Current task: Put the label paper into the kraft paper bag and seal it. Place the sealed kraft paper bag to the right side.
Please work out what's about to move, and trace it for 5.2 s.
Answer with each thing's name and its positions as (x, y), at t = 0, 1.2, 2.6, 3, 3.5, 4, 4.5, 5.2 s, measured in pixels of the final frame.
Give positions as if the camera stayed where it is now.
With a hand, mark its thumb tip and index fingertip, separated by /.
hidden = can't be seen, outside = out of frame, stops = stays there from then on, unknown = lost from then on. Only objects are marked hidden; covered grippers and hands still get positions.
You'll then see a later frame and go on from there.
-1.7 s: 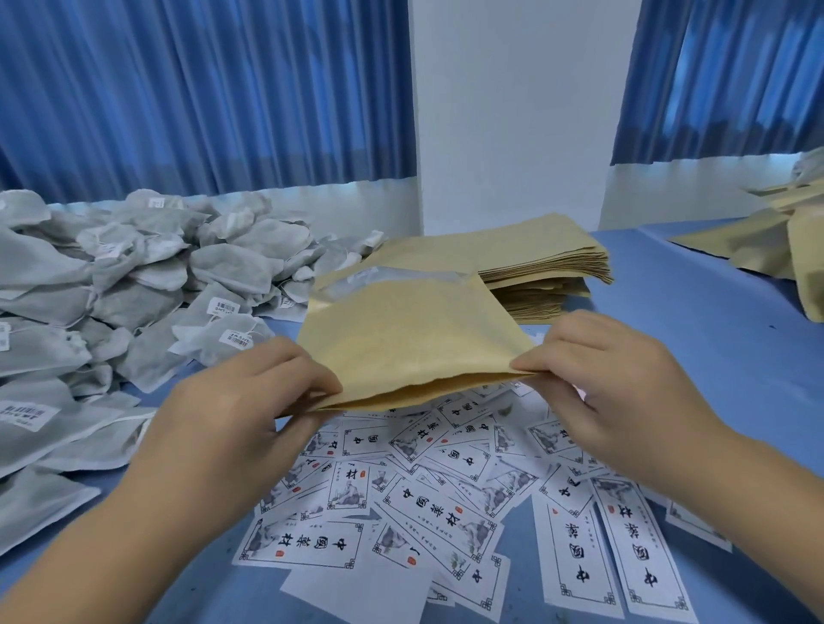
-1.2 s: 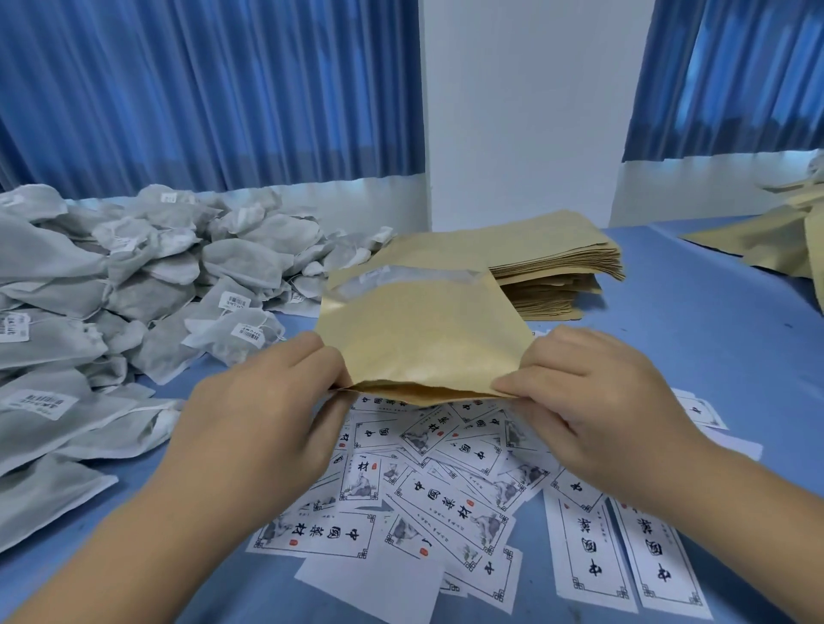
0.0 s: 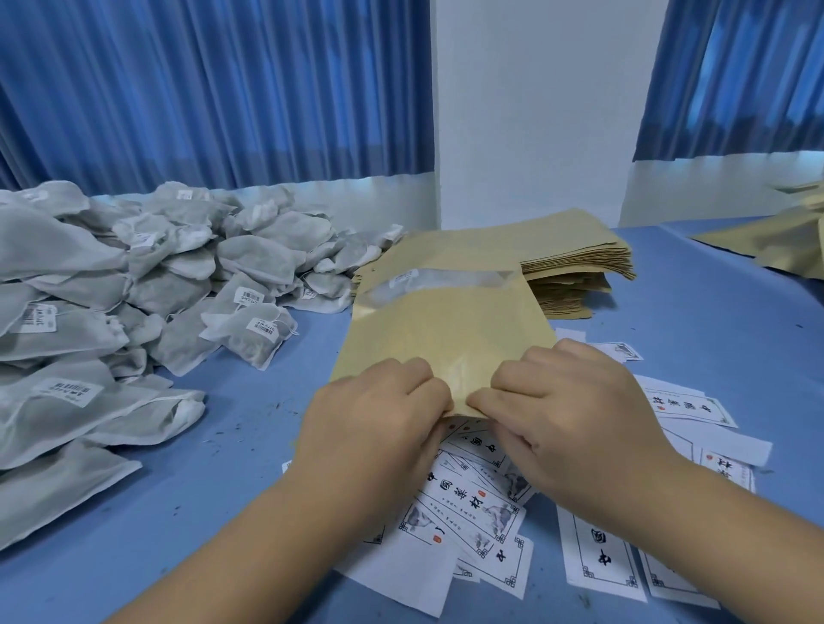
kraft paper bag with clear window: (444, 337) (454, 339) outside outside outside hidden hidden hidden
plain kraft paper bag: (509, 241) (509, 241) (509, 241) (509, 241) (509, 241) (509, 241) (509, 241) (512, 287)
left hand: (430, 408)/(424, 416) (398, 397)/(419, 382) outside outside (675, 274)/(688, 274) (344, 333)/(348, 338) (346, 338)/(362, 338) (422, 263)/(426, 276)
right hand: (500, 398)/(496, 415) (488, 412)/(458, 356) outside outside (745, 306)/(732, 308) (493, 300)/(484, 303) (458, 306)/(468, 256) (433, 217)/(436, 228)

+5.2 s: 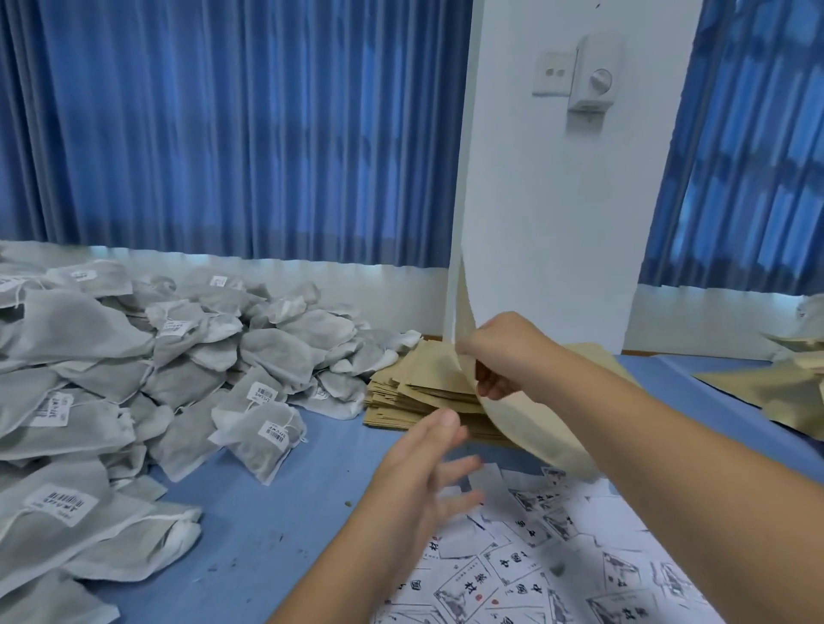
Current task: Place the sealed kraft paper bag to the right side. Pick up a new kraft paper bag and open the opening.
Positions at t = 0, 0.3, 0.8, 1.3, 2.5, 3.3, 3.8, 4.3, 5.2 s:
plain kraft paper bag: (521, 405) (480, 425) (500, 413) (516, 403) (527, 423) (549, 445) (513, 398) (495, 404) (468, 398)
left hand: (469, 414)/(459, 412) (464, 459)/(455, 416) (370, 425)/(380, 424) (421, 416)/(444, 423) (413, 426)/(445, 432) (432, 445)/(449, 462) (428, 437)/(456, 454) (426, 439)/(447, 456) (399, 444)/(416, 452)
right hand: (469, 351)/(471, 362) (438, 340)/(429, 347) (396, 496)/(395, 436) (406, 441)/(409, 438) (431, 434)/(433, 441) (431, 425)/(432, 437) (406, 419)/(437, 442) (413, 410)/(438, 435) (416, 449)/(409, 425)

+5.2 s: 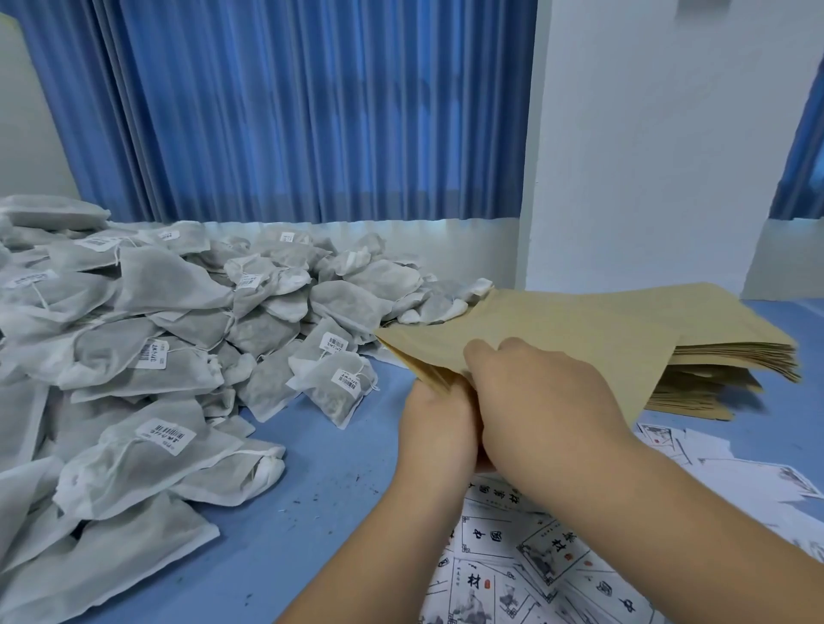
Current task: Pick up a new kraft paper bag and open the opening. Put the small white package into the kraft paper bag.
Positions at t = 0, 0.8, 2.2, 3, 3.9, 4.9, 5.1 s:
plain kraft paper bag: (547, 350) (520, 343) (572, 358) (584, 353) (620, 350) (507, 381) (503, 380)
white sachet bunch with barcode: (167, 455) (167, 455) (275, 453) (452, 392) (566, 388) (431, 426) (431, 430)
left hand: (474, 392)/(495, 400) (472, 399)/(481, 397) (332, 470)/(328, 447) (447, 433)/(446, 346) (546, 396)/(535, 385) (199, 462)/(188, 429) (142, 430)/(159, 388)
right hand: (495, 396)/(485, 370) (533, 342)/(501, 337) (550, 367)/(513, 352) (548, 362)/(511, 351) (556, 337)/(518, 344) (447, 392)/(417, 382) (447, 395)/(417, 387)

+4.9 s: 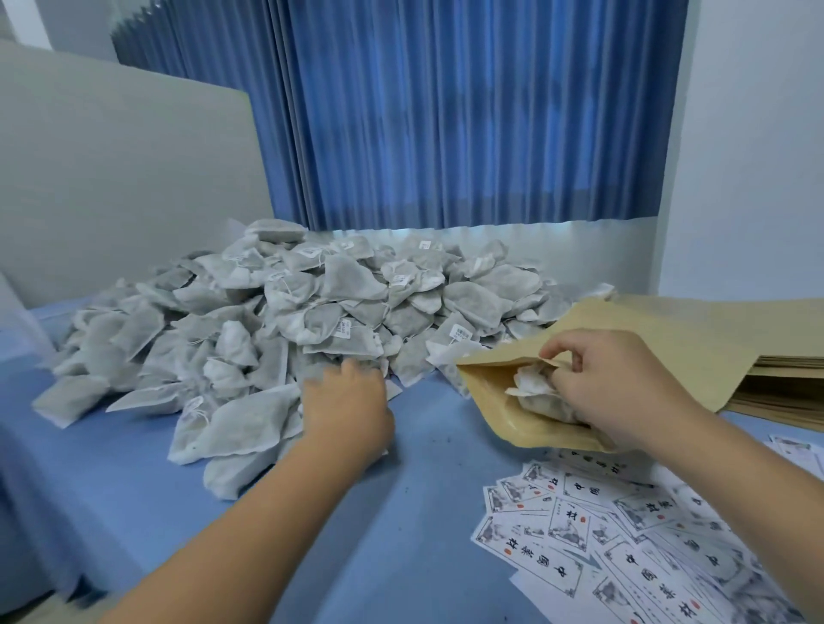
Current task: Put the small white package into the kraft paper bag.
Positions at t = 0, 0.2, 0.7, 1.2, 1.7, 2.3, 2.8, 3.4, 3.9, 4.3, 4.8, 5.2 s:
plain kraft paper bag: (612, 367) (609, 366) (611, 366) (612, 362) (615, 363) (640, 358) (645, 349) (668, 322) (766, 326) (750, 346) (723, 349) (691, 361)
white sachet bunch with barcode: (543, 391) (543, 395) (550, 398) (560, 395) (566, 394) (587, 387) (583, 361) hidden hidden hidden hidden hidden
white herb sachet: (309, 322) (309, 322) (311, 322) (348, 333) (383, 358) (490, 375) (600, 398) (609, 377) (617, 360) (616, 363) (614, 367) (613, 370)
white sachet with barcode: (345, 338) (345, 338) (345, 338) (380, 347) (385, 387) stops
left hand: (377, 400)/(369, 379) (344, 374)/(352, 350) (342, 347)/(336, 314) (353, 335)/(363, 321) (377, 373)/(357, 359) (469, 389)/(468, 368) (572, 399)/(560, 388) (577, 378)/(584, 385) (640, 385)/(642, 359) (603, 375)/(613, 393) (628, 356)/(639, 359) (532, 358)/(567, 350)
right hand: (558, 371)/(533, 361) (558, 374)/(533, 365) (566, 377)/(541, 371) (577, 371)/(552, 362) (585, 369)/(556, 363) (606, 356)/(578, 352) (605, 342)/(575, 339) (612, 341)/(590, 329) (639, 318)/(600, 306) (629, 325)/(589, 310) (638, 323)/(599, 306) (646, 341)/(611, 322)

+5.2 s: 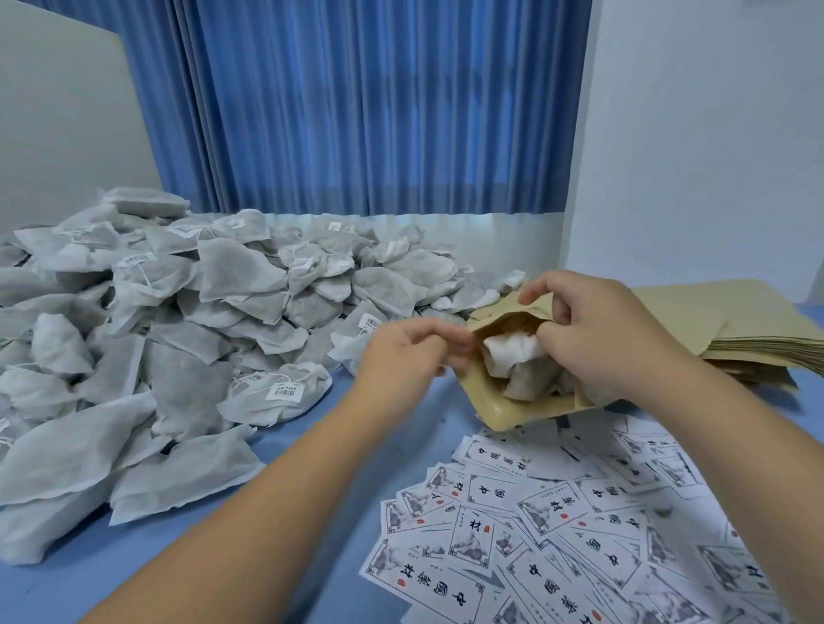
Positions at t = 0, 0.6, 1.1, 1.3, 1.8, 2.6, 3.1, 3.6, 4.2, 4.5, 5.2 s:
plain kraft paper bag: (592, 347) (583, 350) (590, 336) (574, 339) (604, 325) (458, 341) (445, 359) (443, 352) (441, 346) (432, 350) (469, 379)
small white drawstring sachet: (353, 347) (394, 352) (535, 364) (530, 370) (524, 360) (447, 380) (438, 404) (438, 398) (432, 375) (436, 374) (448, 372)
left hand: (436, 349)/(472, 339) (391, 363)/(381, 336) (494, 392)/(511, 340) (505, 397)/(513, 349) (511, 383)/(524, 354) (461, 384)/(453, 294) (433, 413)/(430, 336) (427, 387)/(415, 381) (411, 353)/(426, 323) (423, 355)/(441, 319) (415, 351)/(432, 326)
right hand: (551, 327)/(517, 307) (550, 328)/(518, 312) (545, 313)/(523, 301) (543, 315)/(505, 295) (530, 322)/(492, 303) (481, 339)/(464, 318) (461, 361)/(462, 346) (471, 509)/(448, 443) (436, 424)/(417, 375) (421, 384)/(424, 334) (580, 462)/(550, 458)

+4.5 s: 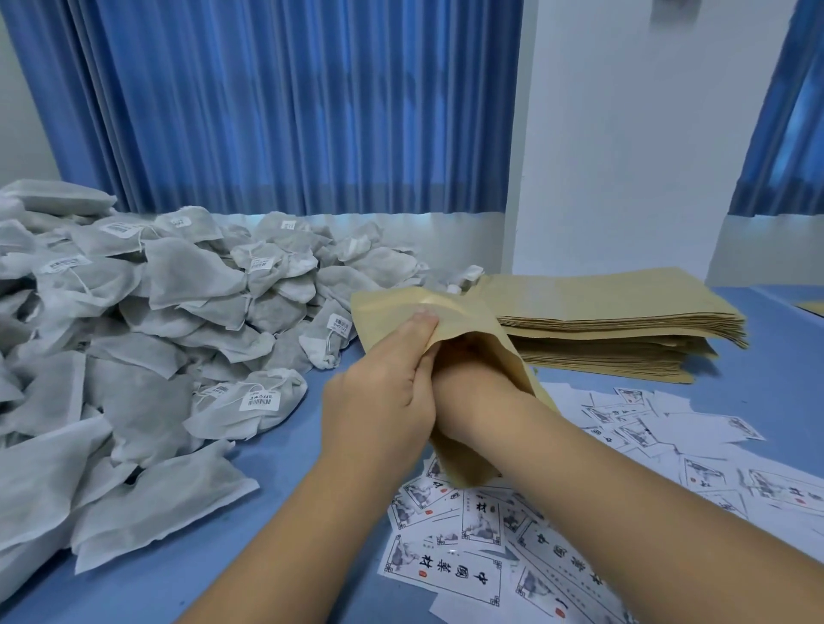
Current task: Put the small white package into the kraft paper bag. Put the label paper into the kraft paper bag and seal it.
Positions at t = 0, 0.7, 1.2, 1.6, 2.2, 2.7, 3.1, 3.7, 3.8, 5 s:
plain kraft paper bag: (431, 341) (464, 367) (464, 364) (465, 367) (461, 349) (461, 349) (461, 350) (467, 378) (467, 379) (460, 403)
small white drawstring sachet: (442, 362) (450, 355) (449, 353) (454, 353) (447, 341) (451, 341) (456, 343) (449, 354) (453, 364) hidden
printed label paper: hidden (554, 487) (563, 489) (562, 455) (447, 398) (447, 402) (447, 406) (447, 412) (446, 424) hidden
left hand: (425, 346)/(436, 311) (410, 344)/(423, 319) (410, 339)/(416, 331) (424, 349)/(424, 326) (432, 350)/(430, 322) (427, 352)/(433, 325) (432, 357)/(441, 334) (410, 358)/(424, 314) (415, 371)/(429, 312) (493, 528)/(488, 445)
right hand: (409, 378)/(406, 329) (576, 433)/(550, 432) (548, 486)/(572, 503) (571, 444)/(569, 451) (441, 400)/(436, 382) (429, 399)/(439, 418) (429, 400)/(436, 414) (514, 386)/(517, 340) (519, 392)/(537, 318) (568, 500)/(503, 463)

